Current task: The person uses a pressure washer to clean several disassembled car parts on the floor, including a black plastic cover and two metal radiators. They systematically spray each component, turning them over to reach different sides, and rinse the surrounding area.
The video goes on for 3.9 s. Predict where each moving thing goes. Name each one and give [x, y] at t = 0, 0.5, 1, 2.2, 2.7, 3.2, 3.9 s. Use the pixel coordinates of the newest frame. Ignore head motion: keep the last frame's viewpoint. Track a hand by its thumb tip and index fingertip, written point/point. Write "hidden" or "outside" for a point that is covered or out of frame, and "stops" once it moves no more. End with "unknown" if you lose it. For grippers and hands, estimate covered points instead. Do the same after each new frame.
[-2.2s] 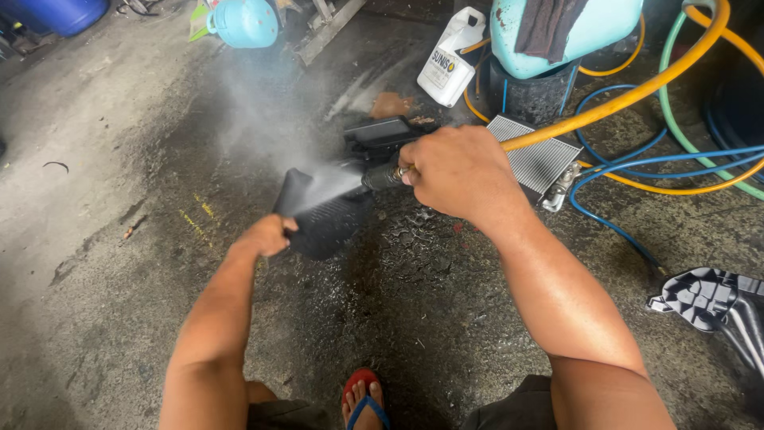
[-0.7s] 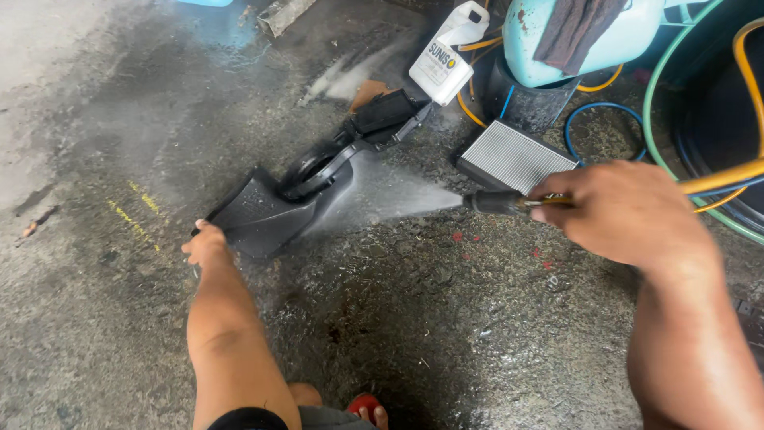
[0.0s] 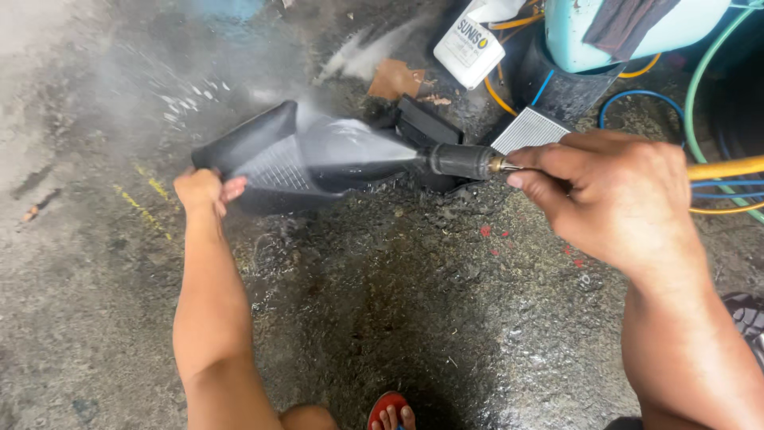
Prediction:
black pressure washer nozzle with yellow hose: [460, 161] [545, 103] [582, 90] [600, 141] [548, 160] [544, 159] [525, 197]
black plastic housing cover: [325, 158] [275, 97] [373, 87] [413, 75] [416, 78] [424, 76] [403, 72]
left hand: [211, 175]/[209, 170] outside outside outside outside outside outside
right hand: [513, 178]/[523, 162] [601, 150]/[620, 130] [625, 144]/[628, 120] [620, 175]/[622, 165] [567, 185]/[571, 180] [564, 185]/[569, 179] [550, 205]/[549, 206]

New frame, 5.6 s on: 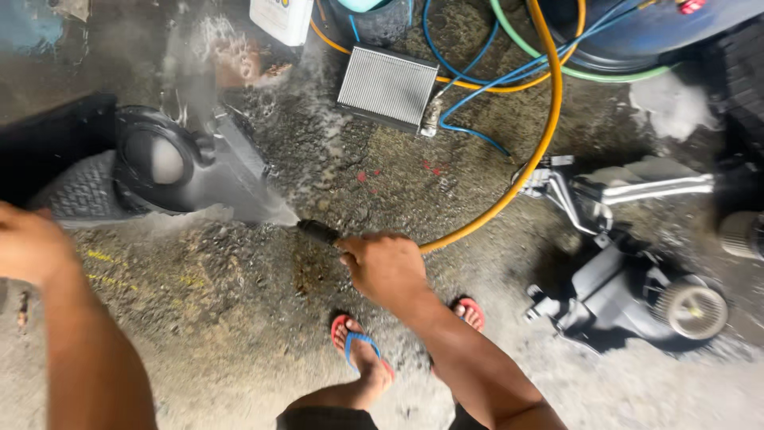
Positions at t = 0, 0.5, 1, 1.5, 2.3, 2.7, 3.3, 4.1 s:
black pressure washer nozzle with yellow hose: [320, 232] [320, 229] [253, 150] [171, 73] [190, 87] [332, 74] [342, 104] [297, 19]
black plastic housing cover: [131, 161] [108, 188] [90, 156] [85, 141] [162, 123] [139, 129] [162, 160] [312, 273]
left hand: [4, 201]/outside [99, 236]/[56, 234] [70, 213]/[31, 197] [112, 203]/[69, 188] [171, 193]/[149, 180] [157, 200]/[132, 192] [187, 240]/[166, 231] [330, 379]/[304, 361]
right hand: [342, 257]/[342, 245] [378, 250]/[375, 228] [295, 160]/[302, 150] [224, 65]/[234, 56] [228, 75]/[234, 72] [361, 69]/[362, 60] [366, 87]/[367, 81] outside

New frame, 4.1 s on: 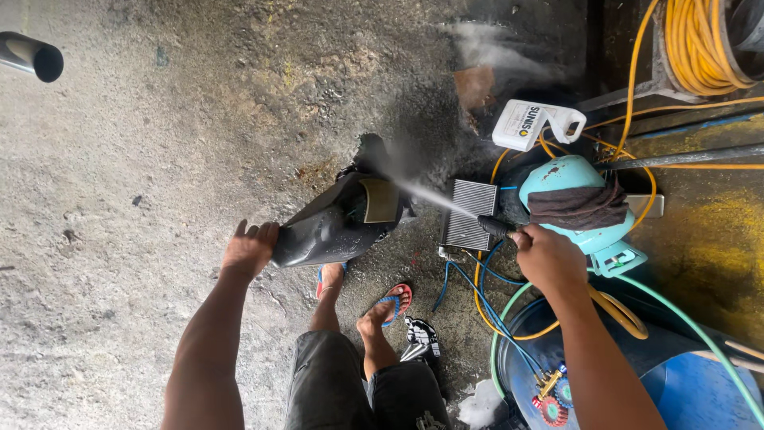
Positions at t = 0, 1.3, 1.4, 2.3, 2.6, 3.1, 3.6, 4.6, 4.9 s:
black pressure washer nozzle with yellow hose: [495, 227] [558, 240] [545, 220] [463, 169] [475, 188] [465, 182] [471, 180] [346, 241] [321, 291]
black plastic housing cover: [340, 219] outside outside [433, 21] [433, 21] hidden hidden hidden hidden
left hand: [269, 245]/[277, 224] outside outside [448, 131]/[434, 132] [449, 138]/[433, 141] [447, 131]/[443, 129] [434, 126]/[428, 127] [455, 231]/[453, 228] [435, 312]/[437, 309]
right hand: [516, 235]/[520, 239] [566, 267]/[566, 265] [550, 244]/[549, 245] [443, 186]/[448, 189] [441, 200]/[449, 205] [437, 191]/[442, 191] [441, 184]/[448, 189] [325, 251]/[322, 245] [309, 301]/[302, 294]

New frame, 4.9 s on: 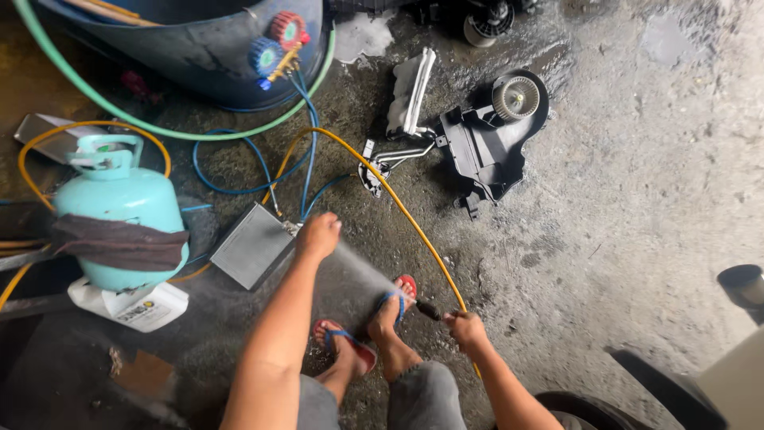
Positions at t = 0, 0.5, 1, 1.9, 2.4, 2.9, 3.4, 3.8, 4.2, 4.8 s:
black pressure washer nozzle with yellow hose: [429, 311] [436, 255] [456, 248] [451, 226] [451, 216] [429, 228] [429, 231] [426, 229] [425, 222] [426, 233]
small metal radiator with pipes and bracket: [412, 93] [412, 93] [396, 88] [376, 106] [374, 113] [378, 103] [379, 100] [380, 103] [379, 103] [375, 111]
left hand: [338, 223]/[334, 220] [416, 156]/[416, 152] [372, 157]/[370, 153] [356, 165]/[353, 162] [373, 168]/[362, 155] [378, 136]/[381, 133] [373, 129]/[373, 126] [385, 132]/[386, 130] [378, 126]/[377, 131] [365, 157]/[365, 150]
right hand: [444, 315]/[446, 320] [450, 261]/[450, 267] [470, 264]/[468, 266] [461, 237]/[463, 235] [459, 230]/[461, 227] [439, 242]/[442, 237] [440, 243]/[442, 238] [437, 243]/[440, 237] [436, 238]/[439, 232] [441, 248]/[444, 240]

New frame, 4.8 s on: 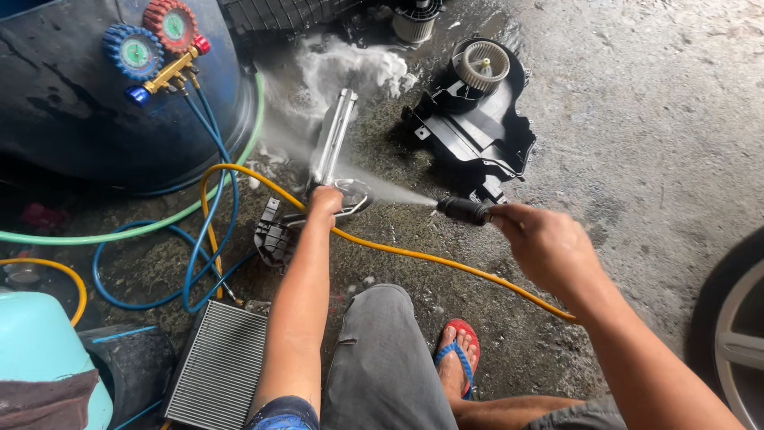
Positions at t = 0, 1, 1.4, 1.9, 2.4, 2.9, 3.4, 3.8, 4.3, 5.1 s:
black pressure washer nozzle with yellow hose: [463, 211] [421, 209] [414, 207] [455, 160] [447, 204] [454, 216] [450, 219] [466, 206] [494, 215] [467, 196]
small metal radiator with pipes and bracket: [333, 137] [335, 136] [334, 138] [335, 137] [333, 139] [333, 139] [332, 138] [331, 140] [332, 137] [351, 147]
left hand: [340, 192]/[337, 186] [303, 179]/[318, 185] [304, 180]/[316, 186] [347, 189]/[336, 191] [367, 201]/[356, 196] [348, 176]/[351, 181] [343, 174]/[345, 177] [364, 208]/[352, 199] [356, 204]/[353, 197] [340, 195]/[320, 175]
right hand: [497, 220]/[495, 211] [458, 215]/[453, 204] [447, 217]/[440, 206] [480, 174]/[476, 167] [475, 212]/[472, 207] [487, 225]/[478, 219] [480, 225]/[472, 219] [498, 221]/[491, 215] [530, 229]/[523, 219] [499, 205]/[489, 198]

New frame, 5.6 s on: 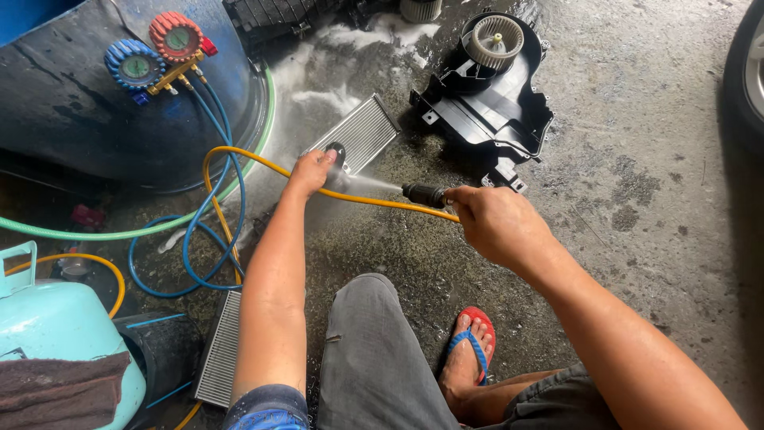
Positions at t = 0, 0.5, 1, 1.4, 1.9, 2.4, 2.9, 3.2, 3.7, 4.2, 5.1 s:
black pressure washer nozzle with yellow hose: [424, 195] [426, 188] [397, 206] [388, 205] [405, 181] [446, 162] [451, 156] [450, 159] [448, 161] [450, 156] [428, 168]
left hand: [337, 152]/[327, 164] [339, 177]/[326, 156] [336, 159]/[327, 162] [336, 159]/[327, 161] [337, 159]/[327, 159] [340, 162]/[327, 158] [339, 162]/[326, 158] [339, 162]/[328, 162] [339, 162]/[328, 163] [335, 160]/[325, 160] [339, 174]/[326, 161]
right hand: [460, 206]/[448, 195] [457, 201]/[449, 191] [426, 218]/[417, 209] [413, 216]/[408, 210] [429, 192]/[428, 190] [467, 169]/[468, 166] [473, 162]/[469, 159] [474, 166]/[468, 160] [471, 168]/[465, 163] [472, 163]/[468, 156] [453, 177]/[449, 171]

